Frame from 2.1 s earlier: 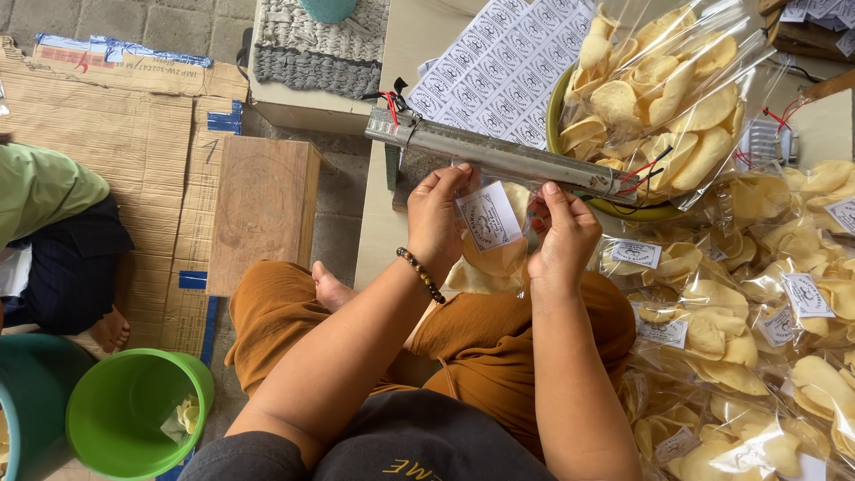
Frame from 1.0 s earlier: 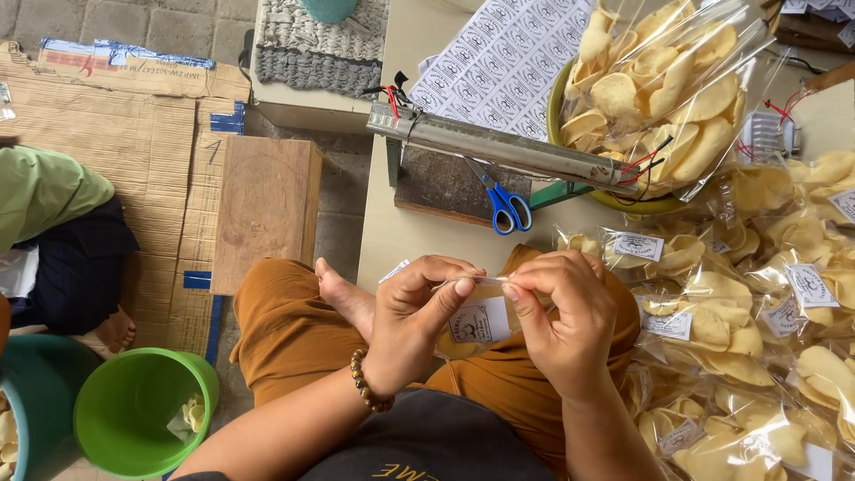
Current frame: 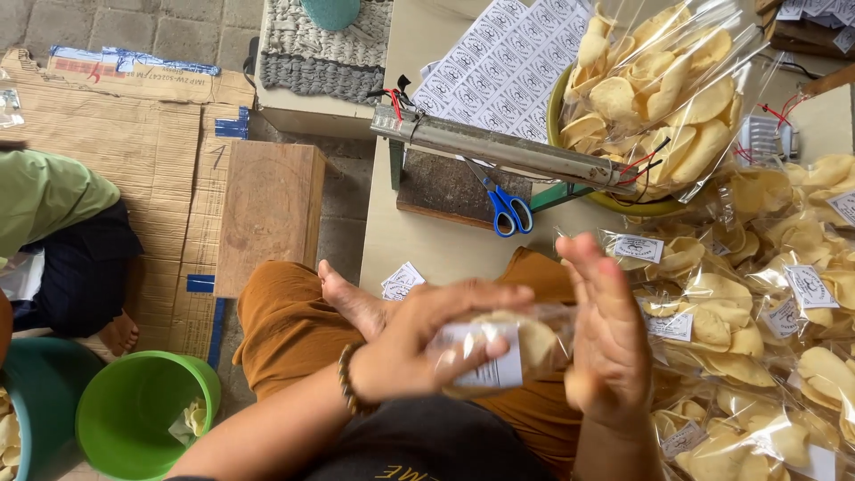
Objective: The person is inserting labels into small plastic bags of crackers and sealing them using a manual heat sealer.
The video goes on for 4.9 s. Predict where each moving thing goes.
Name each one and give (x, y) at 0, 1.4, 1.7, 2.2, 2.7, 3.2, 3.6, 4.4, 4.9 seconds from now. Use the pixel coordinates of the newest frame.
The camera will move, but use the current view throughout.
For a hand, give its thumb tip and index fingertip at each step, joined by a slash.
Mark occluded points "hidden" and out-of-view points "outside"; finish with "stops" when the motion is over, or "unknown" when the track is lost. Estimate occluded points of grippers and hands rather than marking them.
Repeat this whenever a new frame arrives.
small clear bag of crackers: (505, 347) (815, 399) stops
small clear bag of crackers: hidden hidden hidden (782, 130) (440, 283) (374, 360) (380, 358) (373, 320) (386, 297)
white printed paper label: hidden hidden hidden hidden hidden (418, 259) (418, 259) (415, 247) (453, 236)
left hand: (502, 359)/(525, 308) (408, 280)/(413, 254) (419, 265)/(412, 246) (422, 276)/(416, 253) (435, 307)/(436, 226) (370, 355)/(373, 311) (364, 358)/(373, 298) (375, 340)/(357, 274) (389, 328)/(370, 260)
right hand: (556, 367)/(571, 285) (584, 260)/(583, 237) (743, 155)/(748, 143) (846, 146)/(844, 142) (511, 261)/(497, 240) (435, 261)/(442, 256) (426, 266)/(428, 255) (435, 257)/(442, 265) (458, 239)/(462, 238)

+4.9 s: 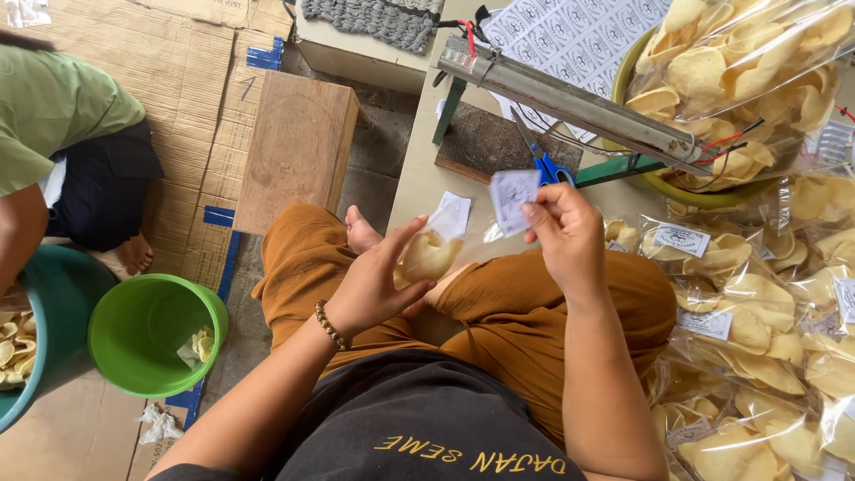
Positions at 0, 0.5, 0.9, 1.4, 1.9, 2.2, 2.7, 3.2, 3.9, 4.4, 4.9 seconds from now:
small clear bag of crackers: (436, 254) (434, 256) (449, 258) (466, 297) (498, 293) (513, 286) (524, 285) (538, 261) (553, 207) stops
white printed paper label: (514, 200) (510, 207) (507, 225) (489, 279) (502, 296) (513, 301) (518, 297) (525, 278) (563, 178) (558, 173) (557, 171)
white printed paper label: hidden (499, 216) (507, 216) (518, 216) stops
left hand: (434, 286)/(424, 214) (420, 291)/(424, 227) (437, 290)/(444, 227) (470, 318)/(482, 239) (496, 309)/(509, 240) (498, 264)/(509, 246) (478, 260)/(471, 257) (487, 267)/(501, 250) (540, 126)/(542, 131) (528, 119)/(529, 124) (531, 113)/(530, 120)
right hand: (521, 203)/(524, 203) (526, 217)/(522, 220) (524, 230)/(517, 235) (498, 294)/(499, 275) (555, 277)/(549, 269) (576, 291)/(578, 283) (597, 297)/(610, 296) (588, 303)/(595, 290) (629, 158)/(631, 164) stops

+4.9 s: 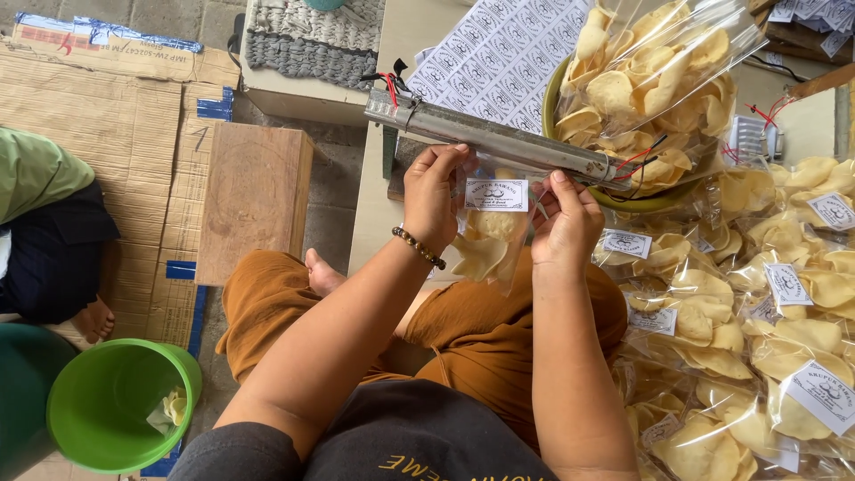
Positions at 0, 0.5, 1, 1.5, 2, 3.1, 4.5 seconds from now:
small clear bag of crackers: (490, 227) (491, 226) (490, 239) (478, 295) (483, 335) (529, 435) hidden
white printed paper label: (496, 195) (498, 193) (496, 213) (472, 290) (483, 336) hidden hidden
left hand: (461, 146)/(461, 152) (461, 145)/(462, 151) (458, 174)/(459, 179) (451, 267)/(454, 267) (474, 314)/(472, 309) (504, 459)/(508, 415) (438, 334)/(427, 259)
right hand: (562, 172)/(564, 177) (562, 170)/(564, 175) (561, 197)/(561, 196) (529, 272)/(518, 261) (498, 303)/(495, 293) (527, 407)/(536, 319) (767, 65)/(770, 64)

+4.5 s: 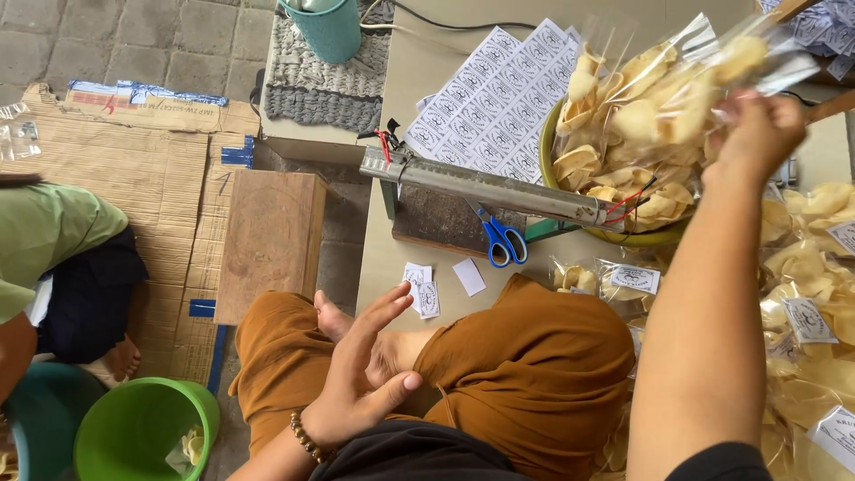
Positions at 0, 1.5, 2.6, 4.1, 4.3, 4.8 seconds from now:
small clear bag of crackers: (701, 91) (402, 336) (432, 337) (435, 358) (433, 365) (433, 366)
white printed paper label: (469, 277) (491, 279) (430, 350) (419, 362) (413, 363) (416, 383)
left hand: (422, 378)/(410, 303) (392, 385)/(385, 300) (423, 366)/(415, 304) (436, 384)/(429, 322) (427, 396)/(427, 319) (402, 368)/(417, 330)
right hand: (757, 97)/(759, 97) (493, 285)/(488, 255) (445, 365)/(451, 311) (487, 350)/(487, 326) (503, 345)/(500, 333) (504, 368)/(509, 354)

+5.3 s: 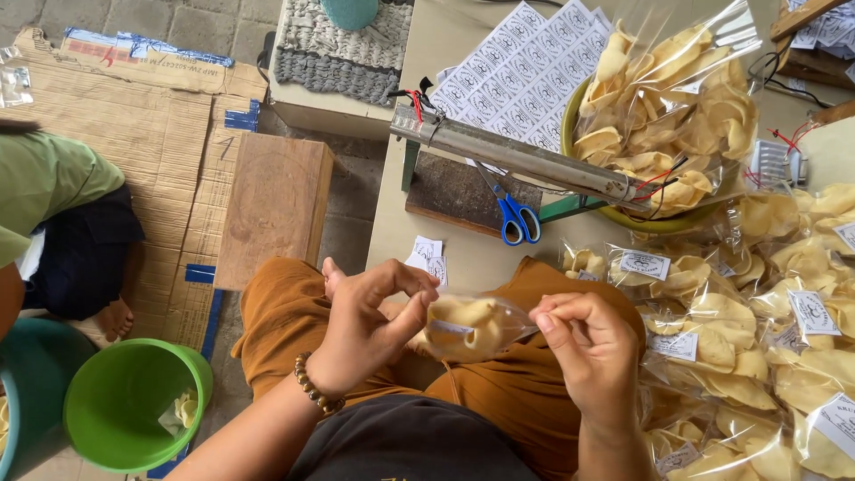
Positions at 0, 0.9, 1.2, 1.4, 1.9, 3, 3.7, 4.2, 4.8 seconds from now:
small clear bag of crackers: (464, 327) (530, 241) (514, 243) (508, 243) (505, 237) (504, 237) (491, 245) (457, 303) (485, 343)
white printed paper label: (450, 327) (515, 232) (506, 215) (501, 212) (497, 208) (497, 206) (481, 217) (437, 298) (470, 339)
left hand: (433, 300)/(424, 301) (497, 205)/(494, 204) (494, 171)/(493, 175) (483, 168)/(484, 170) (480, 162)/(481, 164) (480, 161)/(482, 163) (465, 170)/(465, 172) (427, 263)/(426, 265) (446, 304)/(447, 304)
right hand: (543, 325)/(556, 316) (599, 223)/(599, 215) (581, 197)/(583, 200) (577, 196)/(578, 198) (574, 192)/(577, 196) (576, 188)/(579, 194) (566, 198)/(568, 205) (503, 274)/(498, 269) (552, 312)/(542, 308)

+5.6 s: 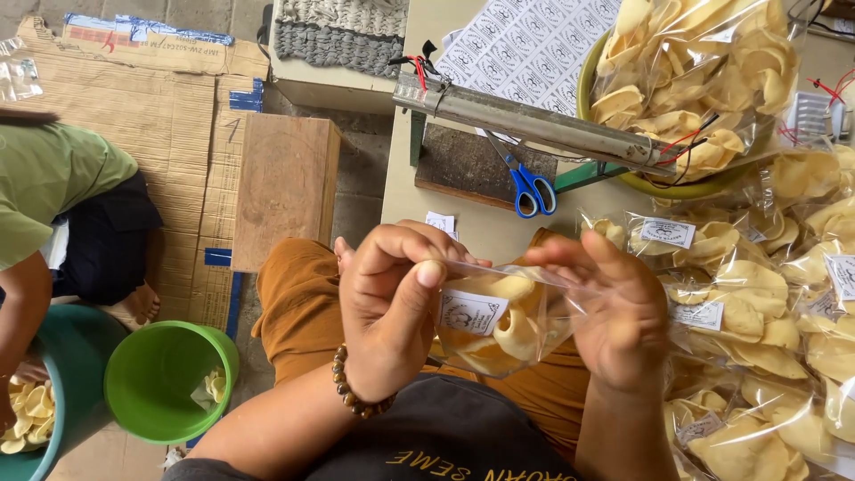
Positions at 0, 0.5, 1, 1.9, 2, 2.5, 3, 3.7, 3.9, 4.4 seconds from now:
small clear bag of crackers: (501, 318) (528, 430) (487, 392) (514, 346) (499, 337) (494, 316) (505, 304) (515, 316) (491, 349) (509, 299)
white printed paper label: (470, 313) hidden hidden hidden hidden hidden hidden hidden (483, 344) (501, 304)
left hand: (431, 271)/(428, 261) (519, 437)/(498, 431) outside (530, 411)/(511, 308) (507, 371)/(499, 294) (493, 338)/(485, 287) (484, 325)/(480, 315) (488, 348)/(475, 348) (459, 314)/(466, 304) (476, 297)/(490, 278)
right hand: (609, 334)/(583, 255) (506, 399)/(510, 327) (520, 417)/(502, 381) (575, 410)/(554, 325) (549, 359)/(543, 344) (530, 333)/(539, 329) (550, 322)/(555, 304) (560, 346)/(571, 341) (552, 338)/(548, 334) (547, 295)/(554, 291)

